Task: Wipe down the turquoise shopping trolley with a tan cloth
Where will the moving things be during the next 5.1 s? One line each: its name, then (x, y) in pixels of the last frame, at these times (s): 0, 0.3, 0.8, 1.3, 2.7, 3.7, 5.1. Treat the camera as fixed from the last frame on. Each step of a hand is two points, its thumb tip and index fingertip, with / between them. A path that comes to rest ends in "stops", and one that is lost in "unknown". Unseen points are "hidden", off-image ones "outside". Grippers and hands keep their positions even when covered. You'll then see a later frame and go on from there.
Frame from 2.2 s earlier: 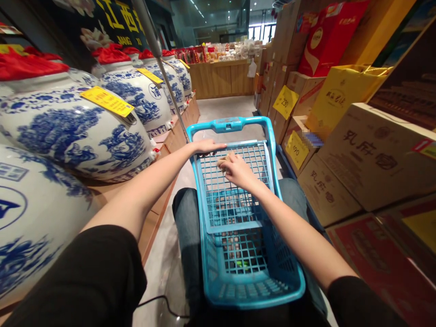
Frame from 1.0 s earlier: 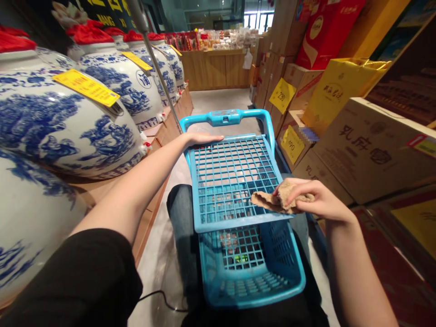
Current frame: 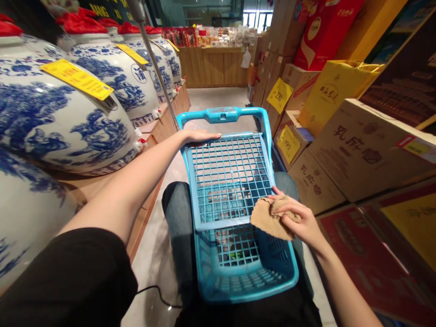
tan cloth: (271, 217) (261, 195) (254, 149) (257, 142) (267, 134) (239, 120) (234, 126)
turquoise shopping trolley: (238, 209) (237, 208) (234, 211) (234, 189) (233, 158) stops
right hand: (276, 215)/(271, 216) (266, 195)/(260, 193) (258, 146)/(251, 140) (258, 130)/(258, 123) (270, 127)/(261, 128) (245, 127)/(233, 122) (233, 134)/(232, 129)

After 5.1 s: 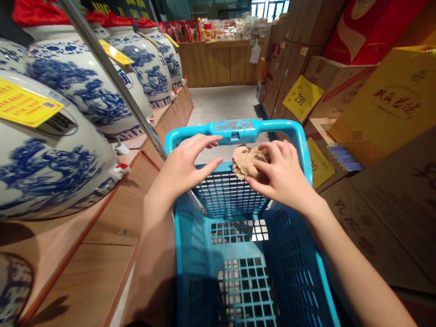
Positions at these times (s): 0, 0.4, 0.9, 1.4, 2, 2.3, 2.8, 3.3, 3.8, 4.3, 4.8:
tan cloth: (247, 163) (240, 167) (239, 170) (234, 168) (232, 173) (235, 174) (235, 171) (236, 172) (237, 171) (239, 170) (234, 170)
left hand: (225, 160)/(226, 142) (236, 171)/(233, 177) (239, 182)/(239, 169) (231, 179)/(227, 175) (231, 189)/(225, 166) (231, 190)/(224, 164) (229, 194)/(220, 166) (231, 194)/(222, 165) (232, 194)/(223, 165) (237, 195)/(237, 167) (231, 193)/(225, 166)
right hand: (247, 178)/(243, 166) (252, 169)/(248, 172) (251, 170)/(253, 175) (249, 174)/(246, 177) (253, 171)/(248, 175) (252, 184)/(246, 162) (253, 187)/(249, 164) (255, 184)/(251, 163) (254, 184)/(251, 163) (248, 188)/(241, 165) (242, 195)/(234, 165)

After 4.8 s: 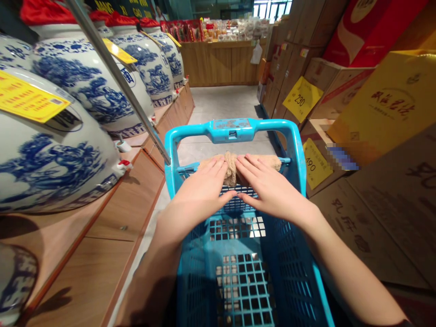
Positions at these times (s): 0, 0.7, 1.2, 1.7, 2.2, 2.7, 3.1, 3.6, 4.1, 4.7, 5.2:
tan cloth: (234, 167) (230, 168) (232, 172) (239, 164) (251, 163) (264, 162) (264, 159) (251, 163) (234, 164) (228, 166) (215, 162)
turquoise shopping trolley: (243, 225) (243, 225) (243, 226) (243, 226) (244, 224) (242, 224) (242, 224) (238, 232) (233, 235) (230, 241) (231, 241)
left hand: (231, 189)/(225, 163) (221, 182)/(213, 164) (229, 172)/(225, 141) (240, 184)/(244, 166) (223, 176)/(219, 162) (218, 175)/(215, 164) (219, 176)/(216, 164) (203, 169)/(218, 161) (176, 165)/(195, 147) (160, 163)/(180, 152) (161, 163)/(182, 150)
right hand: (241, 191)/(234, 162) (239, 185)/(233, 162) (241, 198)/(227, 154) (249, 170)/(240, 158) (255, 169)/(255, 168) (257, 177)/(255, 158) (258, 177)/(252, 161) (238, 184)/(227, 164) (204, 177)/(209, 176) (198, 182)/(197, 171) (201, 177)/(200, 171)

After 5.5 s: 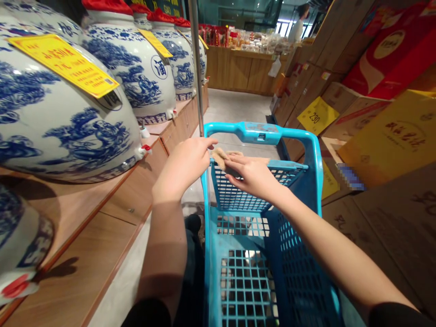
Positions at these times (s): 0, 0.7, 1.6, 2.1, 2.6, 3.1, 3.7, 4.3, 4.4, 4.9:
tan cloth: (223, 159) (262, 142) (225, 157) (259, 153) (231, 162) (239, 160) (225, 161) (256, 156) stops
left hand: (203, 150)/(217, 143) (251, 163)/(250, 149) (210, 125)/(218, 119) (241, 158)/(245, 143) (224, 162)/(230, 169) (223, 149)/(227, 150) (221, 146)/(225, 146) (223, 145)/(227, 146) (223, 146)/(227, 146) (221, 160)/(225, 163)
right hand: (230, 172)/(224, 167) (297, 119)/(261, 116) (249, 162)/(237, 166) (260, 136)/(250, 130) (232, 169)/(219, 154) (222, 181)/(217, 165) (224, 169)/(217, 163) (252, 165)/(249, 166) (241, 167)/(236, 162) (260, 164)/(257, 164)

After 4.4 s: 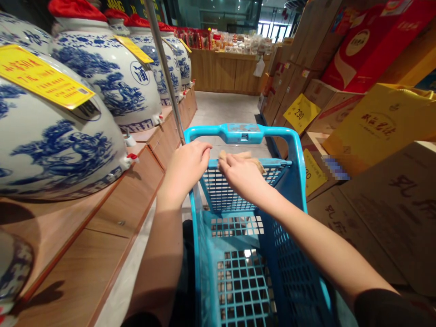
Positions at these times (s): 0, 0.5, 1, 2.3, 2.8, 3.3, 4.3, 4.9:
tan cloth: (240, 159) (241, 157) (264, 159) (251, 142) (251, 128) stops
left hand: (207, 149)/(212, 150) (207, 164)/(213, 166) (207, 164)/(215, 167) (213, 159)/(212, 164) (213, 157)/(213, 164) (215, 158)/(214, 164) (217, 159)/(217, 164) (218, 158)/(217, 163)
right hand: (228, 168)/(223, 165) (247, 165)/(244, 164) (265, 168)/(259, 167) (258, 143)/(246, 145) (252, 133)/(244, 132) (250, 135)/(241, 133) (250, 136)/(241, 128) (241, 140)/(233, 130)

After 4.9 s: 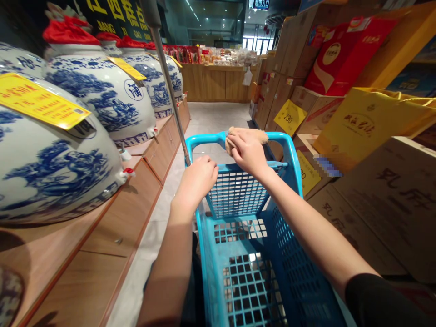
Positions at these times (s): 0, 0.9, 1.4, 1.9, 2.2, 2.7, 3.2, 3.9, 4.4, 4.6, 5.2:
tan cloth: (246, 137) (248, 138) (252, 137) (259, 136) (259, 140) (279, 145) (283, 147) (274, 144) (281, 146) (285, 147) (278, 148)
turquoise shopping trolley: (251, 229) (251, 227) (249, 230) (248, 232) (252, 237) (261, 256) (267, 271) (264, 268) (266, 278) stops
left hand: (215, 166)/(215, 171) (216, 166)/(214, 170) (223, 120)/(234, 114) (218, 135)/(221, 135) (221, 136)/(224, 136) (234, 141)/(237, 139) (238, 143)/(242, 141) stops
right hand: (236, 147)/(227, 138) (233, 143)/(228, 136) (236, 139)/(232, 139) (246, 136)/(241, 138) (242, 140)/(237, 142) (258, 143)/(257, 142) (260, 146)/(255, 144) (251, 148)/(249, 143) (257, 147)/(252, 143) (263, 147)/(256, 142) (254, 150)/(251, 146)

